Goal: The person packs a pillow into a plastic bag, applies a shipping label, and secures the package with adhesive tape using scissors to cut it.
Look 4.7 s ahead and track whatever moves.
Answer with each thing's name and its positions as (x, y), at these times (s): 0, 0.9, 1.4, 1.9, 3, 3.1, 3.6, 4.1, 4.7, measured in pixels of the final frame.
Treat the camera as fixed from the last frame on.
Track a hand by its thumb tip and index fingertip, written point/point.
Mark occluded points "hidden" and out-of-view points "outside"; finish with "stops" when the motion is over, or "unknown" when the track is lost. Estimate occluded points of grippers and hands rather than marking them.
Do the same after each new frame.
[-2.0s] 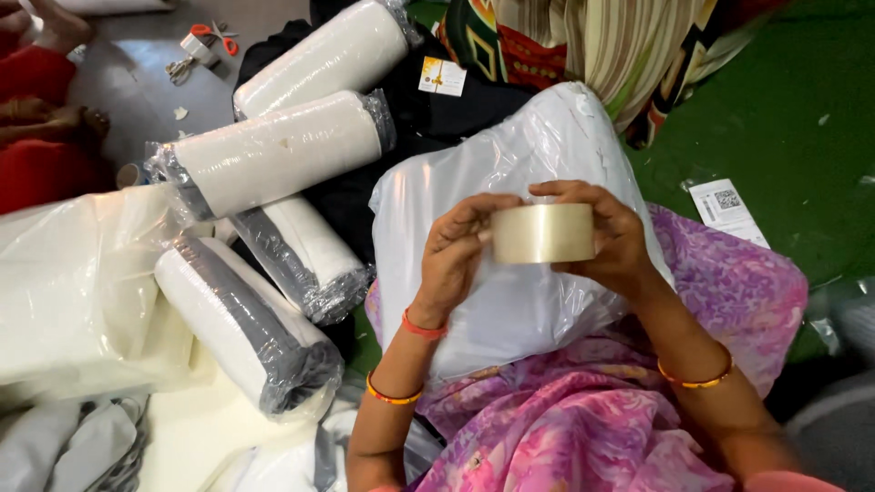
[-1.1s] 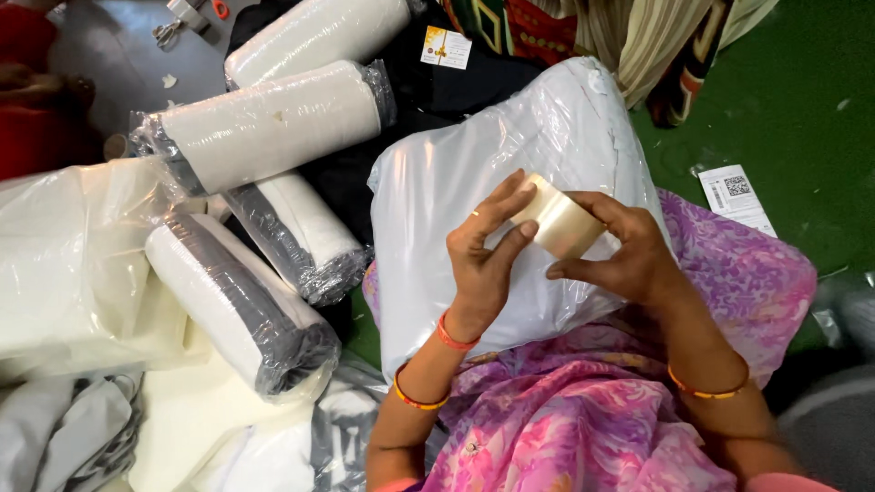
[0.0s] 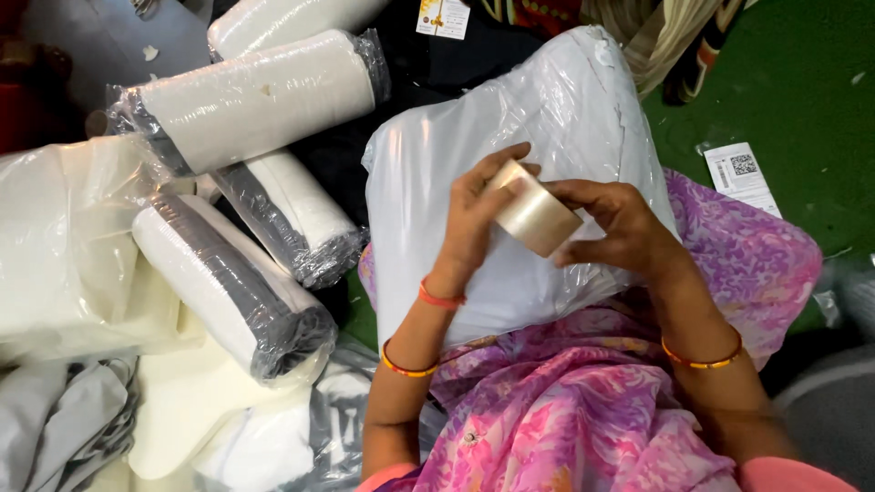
roll of clear packing tape: (533, 209) (529, 214) (532, 213) (534, 206) (556, 195) (558, 194) (547, 196) stops
left hand: (518, 190)/(526, 149) (506, 190)/(513, 161) (548, 231)/(528, 168) (544, 230)/(523, 162) (546, 233)/(528, 210) (546, 233)/(529, 213) (538, 228)/(527, 195) (520, 216)/(518, 209) (512, 214)/(516, 207)
right hand: (555, 257)/(537, 195) (554, 268)/(538, 204) (562, 260)/(559, 240) (546, 259)/(537, 235) (562, 236)/(559, 231) (562, 234)/(561, 230) (553, 242)/(553, 230) (554, 239)/(548, 226) (552, 235)/(545, 223)

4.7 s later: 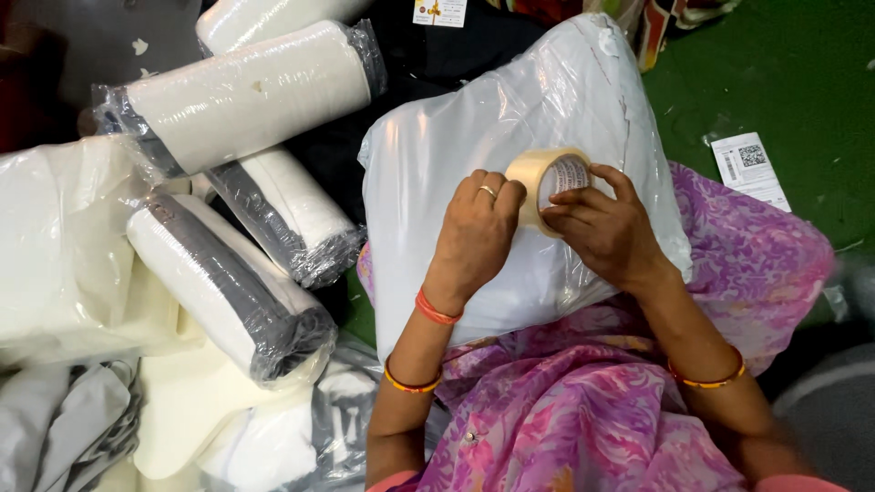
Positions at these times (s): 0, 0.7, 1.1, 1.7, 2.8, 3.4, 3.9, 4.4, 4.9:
left hand: (513, 207)/(516, 199) (515, 220)/(518, 196) (525, 205)/(522, 194) (523, 201)/(525, 196) (526, 204)/(525, 186) (551, 230)/(532, 194) (535, 212)/(528, 186) (527, 193)/(526, 186) (517, 205)/(517, 191)
right hand: (554, 226)/(547, 214) (560, 234)/(562, 213) (559, 236)/(555, 222) (564, 239)/(555, 223) (555, 242)/(555, 224) (559, 247)/(559, 229) (551, 247)/(555, 229) stops

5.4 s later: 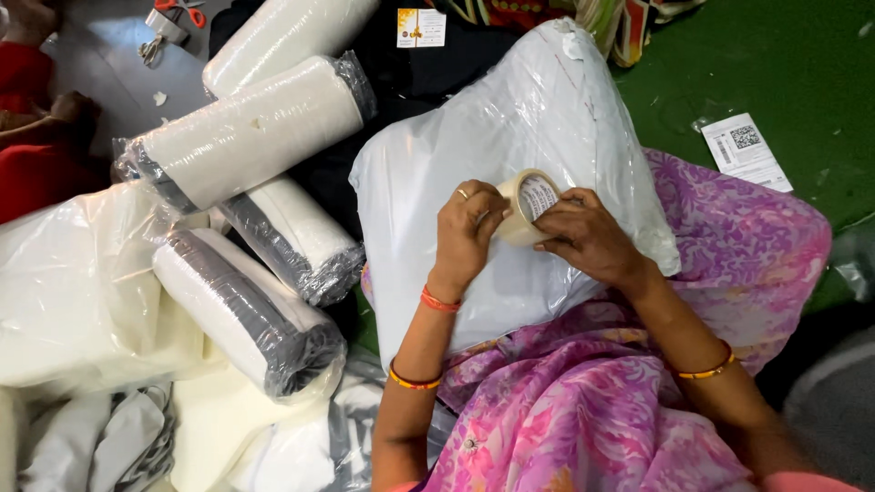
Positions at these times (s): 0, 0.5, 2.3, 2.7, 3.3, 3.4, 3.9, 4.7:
roll of clear packing tape: (525, 206) (530, 201) (613, 332) (628, 298) (598, 299) (601, 300) (624, 287) (643, 264)
pillow in a light grey plastic bag: (507, 190) (507, 190) hidden (522, 191) (504, 188) (501, 187) (504, 170) (498, 182)
right hand: (539, 251)/(538, 232) (538, 249)/(544, 230) (614, 334)/(605, 340) (622, 286)/(618, 275) (606, 301)/(597, 287) (608, 300)/(600, 286) (621, 278)/(635, 258) (641, 255)/(652, 231)

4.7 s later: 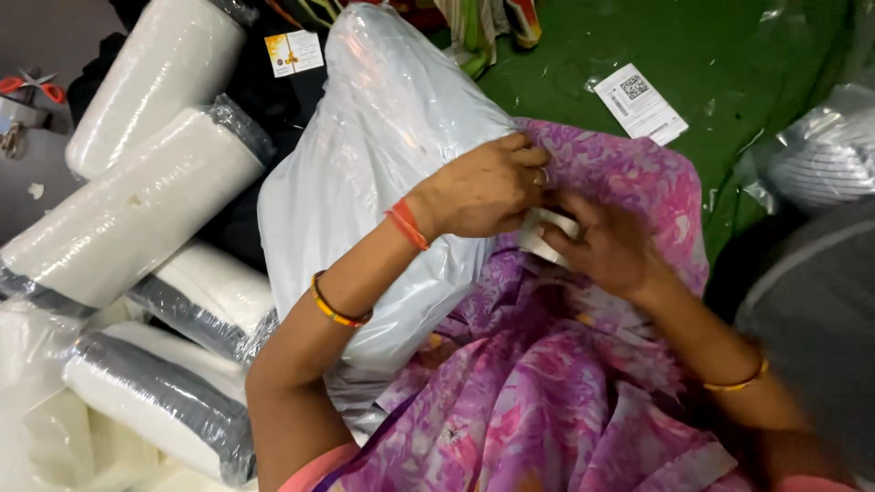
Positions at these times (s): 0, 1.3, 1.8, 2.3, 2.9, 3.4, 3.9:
roll of clear packing tape: (550, 236) hidden hidden (712, 134) (499, 247) (459, 329) outside
pillow in a light grey plastic bag: (390, 198) hidden (313, 102) (375, 168) (349, 248) stops

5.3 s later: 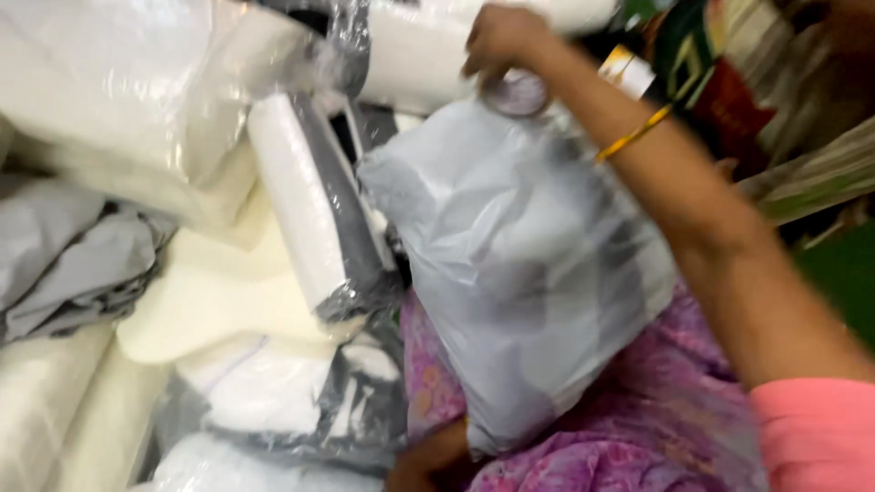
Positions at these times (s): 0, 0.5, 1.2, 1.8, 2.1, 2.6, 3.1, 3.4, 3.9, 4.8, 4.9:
roll of clear packing tape: (514, 85) (526, 129) (548, 206) (626, 367) (639, 372) (825, 309) (603, 143) (688, 262) (645, 283) (626, 282) (627, 285)
pillow in a light grey plastic bag: (513, 260) (510, 261) (535, 277) (544, 248) (538, 246) (654, 257) (563, 192) (554, 180) (544, 185) (533, 181) (525, 186)
left hand: (542, 309)/(535, 275) (561, 321)/(531, 254) (486, 153)/(454, 131) (480, 123)/(444, 116) (464, 128)/(440, 126) (687, 176)/(678, 173) (542, 181)/(511, 57) (505, 157)/(488, 85) (502, 149)/(477, 84) (482, 122)/(442, 107) (465, 108)/(424, 127)

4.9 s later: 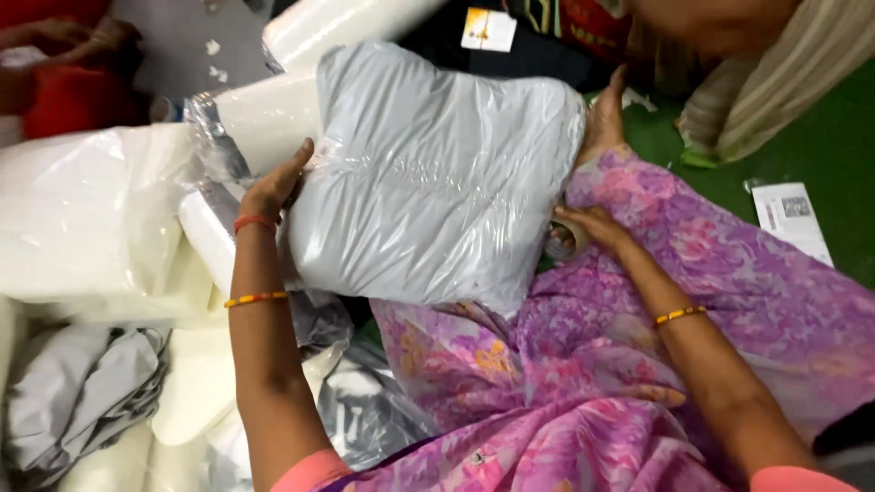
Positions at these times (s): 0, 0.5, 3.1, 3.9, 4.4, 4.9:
roll of clear packing tape: (565, 238) (576, 244) hidden (783, 326) (819, 329) hidden
pillow in a light grey plastic bag: (435, 180) (453, 187) (652, 123) (721, 198) stops
white shipping label with QR code: (790, 221) (790, 221) (790, 221) (774, 246) (753, 246) (794, 127)
left hand: (314, 150)/(302, 175) (339, 178)/(341, 166) (728, 216)/(752, 197) (785, 204)/(780, 201) (811, 223)/(813, 216) (753, 136)/(777, 85)
right hand: (559, 210)/(556, 221) (579, 218)/(569, 213) unknown

